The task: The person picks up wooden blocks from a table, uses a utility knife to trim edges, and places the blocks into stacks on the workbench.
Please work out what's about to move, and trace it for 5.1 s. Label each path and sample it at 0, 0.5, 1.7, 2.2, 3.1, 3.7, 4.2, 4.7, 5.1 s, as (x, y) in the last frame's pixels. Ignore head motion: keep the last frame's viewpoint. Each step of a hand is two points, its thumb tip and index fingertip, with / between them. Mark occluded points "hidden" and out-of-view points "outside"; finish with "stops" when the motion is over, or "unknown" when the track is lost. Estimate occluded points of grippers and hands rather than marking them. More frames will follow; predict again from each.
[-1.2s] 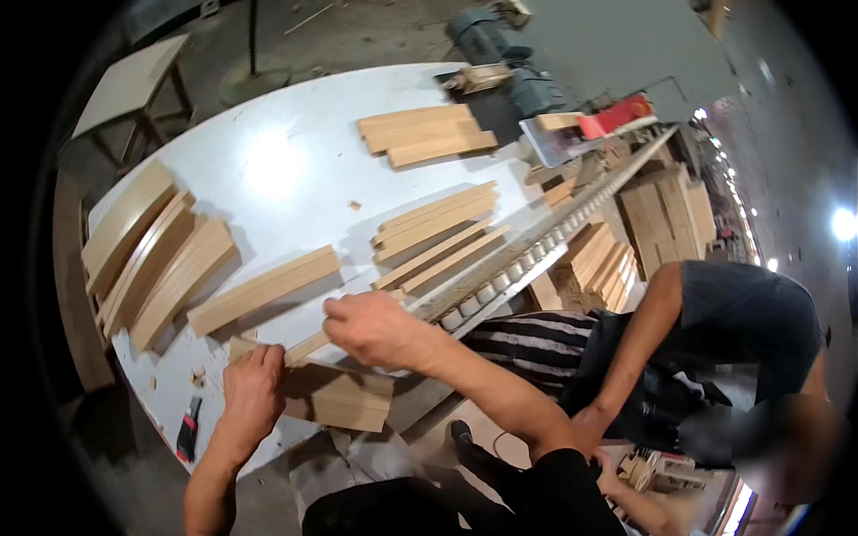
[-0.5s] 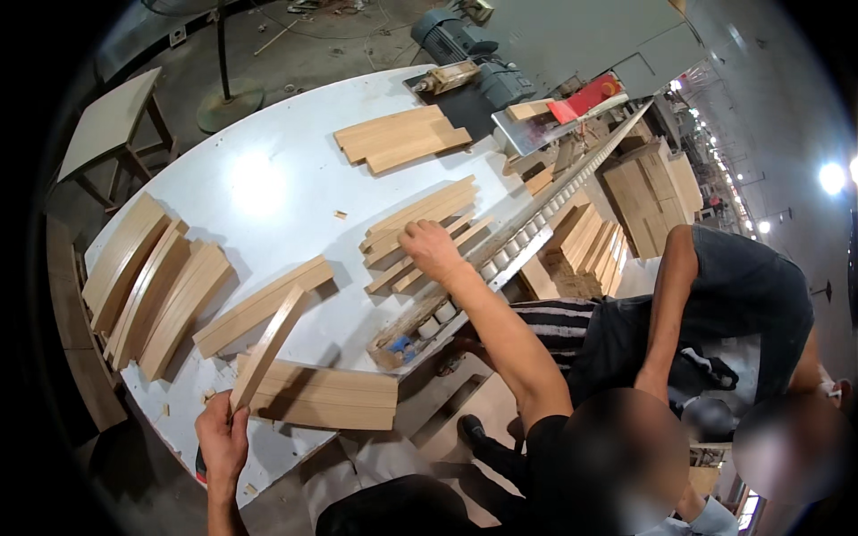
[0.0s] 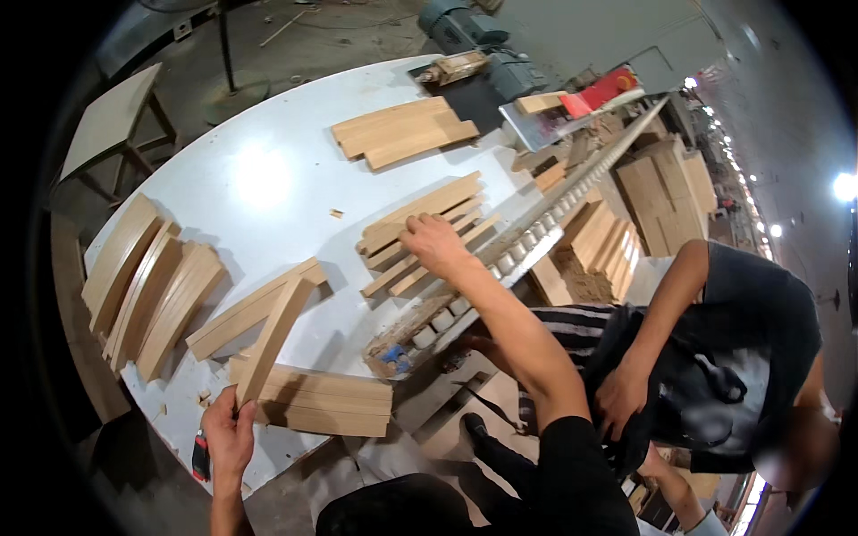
long wooden strip: (273, 340) (270, 327) (154, 378) stops
long wooden strip: (421, 233) (346, 325) (171, 316) stops
stack of wooden strips: (314, 399) (314, 399) (314, 399) (313, 396) (312, 462) (319, 486) (330, 487) (300, 451) (284, 417)
left hand: (250, 404)/(246, 396) (262, 395)/(264, 386) (233, 416)/(204, 366) (267, 426)/(228, 351) (237, 478)/(244, 446) (247, 469)/(273, 489) (259, 471)/(282, 496) (267, 496)/(230, 443) (250, 459)/(211, 414)
right hand: (416, 249)/(412, 240) (318, 389)/(297, 372) (410, 406)/(421, 376) (420, 417)/(408, 372) (397, 430)/(388, 415) (367, 442)/(378, 469) (378, 438)/(389, 474) (382, 452)/(359, 384) (357, 415)/(342, 348)

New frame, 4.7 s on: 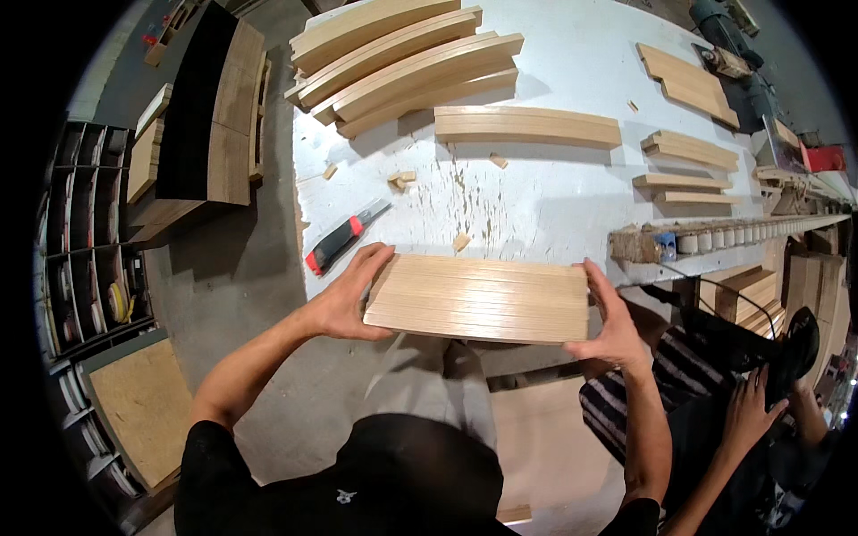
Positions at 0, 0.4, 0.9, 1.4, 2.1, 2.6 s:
stack of wooden strips: (480, 297) (483, 253) (489, 253) (499, 254) (600, 292) (597, 280)
left hand: (386, 332)/(392, 248) (391, 284)/(392, 207) (405, 284)/(384, 205) (441, 310)/(459, 226) (512, 318)/(567, 211) (509, 318)/(560, 218)
right hand: (566, 347)/(585, 264) (562, 295)/(590, 218) (598, 271)/(594, 221) (621, 281)/(600, 233) (527, 369)/(679, 249) (521, 355)/(656, 242)

